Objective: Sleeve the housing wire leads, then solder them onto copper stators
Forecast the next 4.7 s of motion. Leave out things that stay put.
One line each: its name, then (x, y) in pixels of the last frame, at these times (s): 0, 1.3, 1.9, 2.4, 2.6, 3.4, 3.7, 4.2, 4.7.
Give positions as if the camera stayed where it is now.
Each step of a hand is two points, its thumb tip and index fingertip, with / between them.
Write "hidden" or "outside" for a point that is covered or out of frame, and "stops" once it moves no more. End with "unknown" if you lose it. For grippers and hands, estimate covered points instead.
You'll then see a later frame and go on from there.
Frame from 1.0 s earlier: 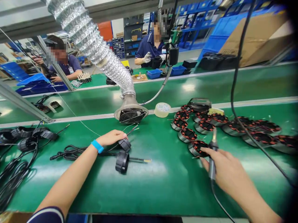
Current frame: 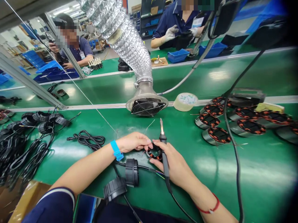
soldering iron: (164, 152) (168, 150) (185, 155) (175, 159) (174, 159) (180, 159) (199, 163) (200, 169) (198, 168)
copper-wound stator: (154, 152) (159, 148) (165, 144) stops
black round housing with wire leads: (132, 172) (132, 172) (132, 178) (134, 176) (133, 175) (134, 173) (136, 162) stops
left hand: (154, 140)/(150, 147) (158, 152)/(154, 157) (149, 173)/(146, 173) (146, 168)/(148, 170) (144, 163)/(147, 165) (160, 157)/(157, 161) (153, 143)/(152, 145) (154, 141)/(153, 143) (155, 141)/(154, 143)
right hand: (152, 158)/(153, 143) (155, 153)/(157, 138) (173, 155)/(170, 143) (159, 163)/(161, 150) (160, 159)/(161, 147) (162, 156)/(167, 144) (181, 151)/(182, 137) (186, 164)/(185, 156) (184, 164)/(183, 155)

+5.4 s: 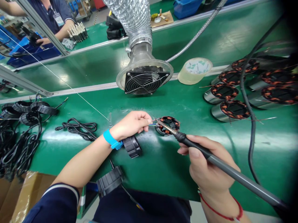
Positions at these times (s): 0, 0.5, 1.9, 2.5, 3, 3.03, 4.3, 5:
soldering iron: (205, 152) (209, 152) (169, 132) (178, 131) (202, 140) (204, 142) (209, 170) (182, 137)
copper-wound stator: (167, 126) (167, 126) (160, 126) (164, 126) stops
black round housing with wire leads: (132, 146) (133, 146) (132, 146) (132, 150) stops
left hand: (152, 122)/(151, 125) (151, 122)/(151, 125) (151, 122)/(150, 125) (153, 128)/(154, 130) (152, 128)/(151, 132) (152, 128)/(151, 132) (154, 126)/(153, 130) (154, 126)/(153, 129)
right hand: (186, 147)/(186, 137) (189, 146)/(192, 135) (157, 128)/(156, 114) (159, 129)/(166, 110) (181, 132)/(185, 114) (182, 135)/(186, 119) (188, 159)/(194, 152) (164, 131)/(167, 116)

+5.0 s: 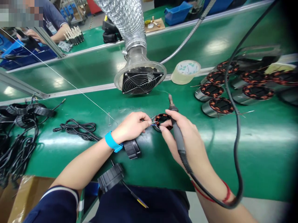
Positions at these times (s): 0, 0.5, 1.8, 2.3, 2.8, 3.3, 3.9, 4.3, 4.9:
soldering iron: (177, 131) (175, 130) (196, 141) (198, 164) (197, 163) (193, 156) (171, 125) (165, 126) (169, 128)
copper-wound stator: (162, 122) (161, 122) (160, 120) (160, 120) (160, 120) (160, 120) (157, 120) (156, 124) (158, 126)
black round housing with wire leads: (132, 149) (133, 151) (132, 147) (132, 147) (132, 146) (132, 146) (132, 145) (129, 134) (132, 136)
left hand: (152, 123)/(150, 126) (152, 123)/(156, 127) (148, 123)/(150, 127) (148, 123)/(150, 127) (149, 123)/(150, 126) (149, 123)/(150, 126) (149, 123)/(148, 124) (141, 121)/(139, 122) (150, 121)/(148, 125)
right hand: (161, 126)/(163, 112) (158, 127)/(164, 110) (179, 134)/(181, 118) (175, 151)/(182, 148) (174, 150)/(180, 147) (175, 145)/(180, 133) (158, 124)/(157, 109) (153, 127)/(152, 110) (156, 130)/(157, 111)

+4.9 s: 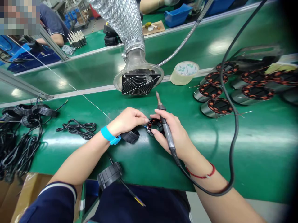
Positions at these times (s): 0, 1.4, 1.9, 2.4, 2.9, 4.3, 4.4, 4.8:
soldering iron: (166, 128) (171, 127) (163, 128) (202, 127) (253, 125) (168, 144) (163, 141) (165, 138)
copper-wound stator: (155, 126) (158, 128) (153, 127) (111, 99) stops
copper-wound stator: (217, 107) (217, 107) (217, 107) (217, 107) (217, 107) (152, 138) stops
black round housing with wire leads: (130, 136) (129, 137) (129, 148) (104, 112) stops
left hand: (148, 121)/(146, 125) (150, 125)/(146, 126) (150, 129)/(147, 137) (101, 101)/(102, 98) (101, 105)/(104, 105) (141, 129)/(138, 136) (141, 131)/(139, 136) (150, 136)/(141, 136)

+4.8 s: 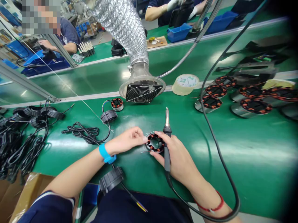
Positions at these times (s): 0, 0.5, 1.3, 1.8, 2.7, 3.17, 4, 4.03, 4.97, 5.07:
soldering iron: (167, 146) (167, 145) (170, 146) (184, 144) (179, 150) (177, 145) (184, 150) (189, 151) (201, 163) (202, 164)
copper-wound stator: (155, 143) (157, 142) (158, 141) (166, 138) stops
black round housing with wire leads: (112, 179) (112, 179) (112, 179) (119, 179) (127, 160) (127, 158) (129, 155) (129, 154) (131, 149) (131, 149)
left hand: (152, 143)/(144, 142) (151, 139)/(149, 145) (153, 128)/(150, 135) (140, 192)/(137, 186) (141, 150)/(140, 150) (146, 139)/(142, 142) (152, 136)/(149, 138) (152, 135)/(149, 138) (150, 132)/(150, 134) (151, 132)/(150, 134)
right hand: (153, 149)/(154, 132) (153, 148)/(157, 131) (154, 147)/(157, 129) (168, 146)/(174, 126) (159, 147)/(165, 130) (156, 144)/(165, 128) (166, 142)/(173, 126) (170, 142)/(176, 126) unknown

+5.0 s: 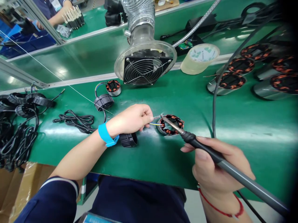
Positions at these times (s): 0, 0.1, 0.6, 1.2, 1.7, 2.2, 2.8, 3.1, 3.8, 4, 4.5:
soldering iron: (212, 155) (214, 156) (214, 156) (214, 155) (215, 155) (188, 127) (177, 132) (185, 127) (183, 128) (181, 125) (213, 166)
left hand: (151, 119)/(150, 122) (151, 119)/(150, 122) (151, 118)/(150, 121) (151, 117)/(150, 120) (150, 117)/(150, 120) (150, 116)/(150, 119) (150, 117)/(149, 119) (158, 120)/(156, 124) (153, 120)/(152, 124) stops

